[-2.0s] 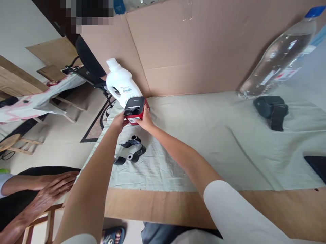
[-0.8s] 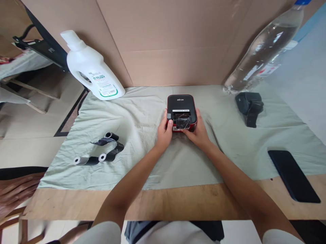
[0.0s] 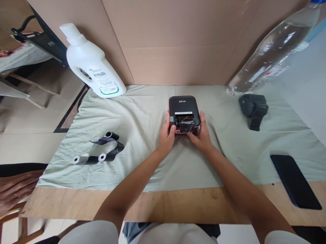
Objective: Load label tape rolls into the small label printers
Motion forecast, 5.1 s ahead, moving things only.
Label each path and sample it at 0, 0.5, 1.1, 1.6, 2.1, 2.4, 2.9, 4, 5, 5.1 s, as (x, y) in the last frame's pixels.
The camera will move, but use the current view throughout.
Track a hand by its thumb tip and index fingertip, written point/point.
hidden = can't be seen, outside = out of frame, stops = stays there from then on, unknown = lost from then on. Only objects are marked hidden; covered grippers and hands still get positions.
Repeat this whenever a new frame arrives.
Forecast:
black label tape roll: hidden hidden hidden hidden hidden hidden hidden (182, 111) (121, 107) (116, 113)
left hand: (174, 124)/(169, 110) (174, 124)/(172, 117) (173, 124)/(172, 118) (173, 122)/(173, 121) (172, 123)/(174, 119) (171, 122)/(174, 113) (167, 106)/(174, 104) (165, 116)/(165, 114) unknown
right hand: (185, 131)/(201, 111) (186, 131)/(195, 114) (189, 130)/(193, 117) (188, 130)/(193, 116) (191, 128)/(194, 115) (193, 128)/(194, 114) (195, 127)/(194, 114) (183, 111)/(180, 112) (118, 110)/(117, 105) (114, 115)/(113, 110)

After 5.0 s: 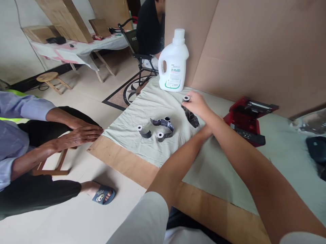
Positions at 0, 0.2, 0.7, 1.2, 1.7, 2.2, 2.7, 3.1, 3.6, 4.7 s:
red and black label printer: (247, 123) (247, 123) (247, 123) (247, 123) (247, 123) (247, 123) (247, 123) (250, 127) (247, 129) (239, 131)
black label tape roll: (161, 136) (161, 136) (161, 136) (212, 115) (247, 112) (249, 129) (247, 137) (247, 138) hidden hidden
black label tape roll: (187, 102) (175, 105) (175, 109) stops
right hand: (184, 103)/(184, 98) (173, 106)/(172, 102) (160, 135)/(158, 132) (220, 123)/(220, 114) (257, 120)/(253, 109) (250, 127)/(245, 121) (253, 124)/(248, 122) (274, 110)/(278, 104) (262, 131)/(269, 120) (259, 133)/(259, 127)

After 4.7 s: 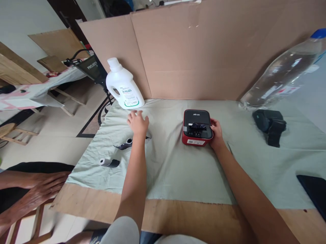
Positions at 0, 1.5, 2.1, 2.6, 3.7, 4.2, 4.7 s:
red and black label printer: (197, 127) (173, 109) (132, 111) stops
left hand: (146, 117)/(143, 112) (160, 106)/(163, 110) (124, 108)/(124, 111) (105, 109)/(104, 111) (113, 169)/(110, 164) (119, 153)/(114, 146) (168, 181)/(172, 166)
right hand: (209, 126)/(209, 119) (172, 127)/(186, 101) (133, 122)/(139, 103) (167, 128)/(164, 113) (276, 151)/(289, 146) (281, 141)/(293, 132) (258, 128)/(282, 121)

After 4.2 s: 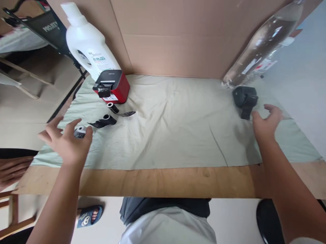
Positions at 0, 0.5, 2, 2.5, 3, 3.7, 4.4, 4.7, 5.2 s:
dark gray label printer: (245, 97) (244, 98) (176, 112) stops
left hand: (94, 128)/(87, 121) (150, 153)/(154, 140) (153, 140)/(157, 129) (166, 107)/(175, 94) (168, 108)/(174, 98) (166, 113)/(173, 104) (174, 102)/(174, 96) (175, 98)/(178, 96) (177, 107)/(180, 105)
right hand: (252, 114)/(262, 106) (236, 104)/(256, 97) (180, 100)/(185, 92) (183, 98)/(179, 99) (183, 99)/(180, 97) (187, 99)/(186, 95) stops

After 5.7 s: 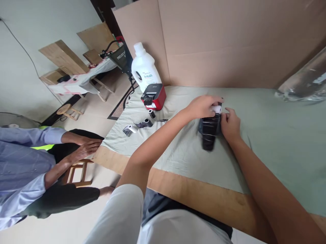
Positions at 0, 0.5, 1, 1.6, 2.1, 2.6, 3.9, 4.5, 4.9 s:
black label tape roll: (152, 114) (152, 114) (152, 114) (155, 111) (209, 110) (206, 117) (210, 123) (211, 125) hidden
white-cored label roll with long black tail: (215, 110) (133, 134) stops
left hand: (211, 112)/(223, 104) (135, 135)/(131, 132) (122, 132)/(119, 126) (159, 115)/(158, 112) (208, 117)/(214, 101) (207, 122)/(199, 110) (212, 130)/(208, 123) (211, 137)/(214, 137) (210, 137)/(214, 137)
right hand: (223, 114)/(224, 108) (223, 114)/(224, 108) (223, 114)/(223, 109) (223, 114)/(222, 110) (212, 113)/(211, 108) (211, 112)/(210, 111) (214, 115)/(224, 108) (216, 114)/(217, 108) (213, 118)/(219, 113)

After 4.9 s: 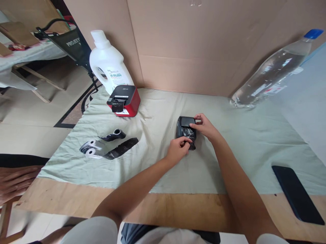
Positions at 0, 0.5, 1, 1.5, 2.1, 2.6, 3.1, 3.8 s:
red and black label printer: (124, 100) (124, 100) (124, 100) (124, 100) (124, 100) (124, 100) (173, 101) (188, 117)
dark gray label printer: (186, 129) (186, 127) (206, 126) (259, 120) (258, 117) stops
left hand: (189, 144)/(192, 144) (184, 138)/(187, 132) (200, 140)/(201, 119) (255, 131)/(253, 111) (235, 119)/(236, 103) (113, 98)/(114, 98) unknown
right hand: (189, 125)/(193, 120) (189, 124)/(191, 118) (214, 122)/(211, 118) (274, 113)/(264, 115) (265, 108)/(265, 102) (125, 114)/(137, 95) (169, 114)/(186, 92) (185, 130)/(201, 113)

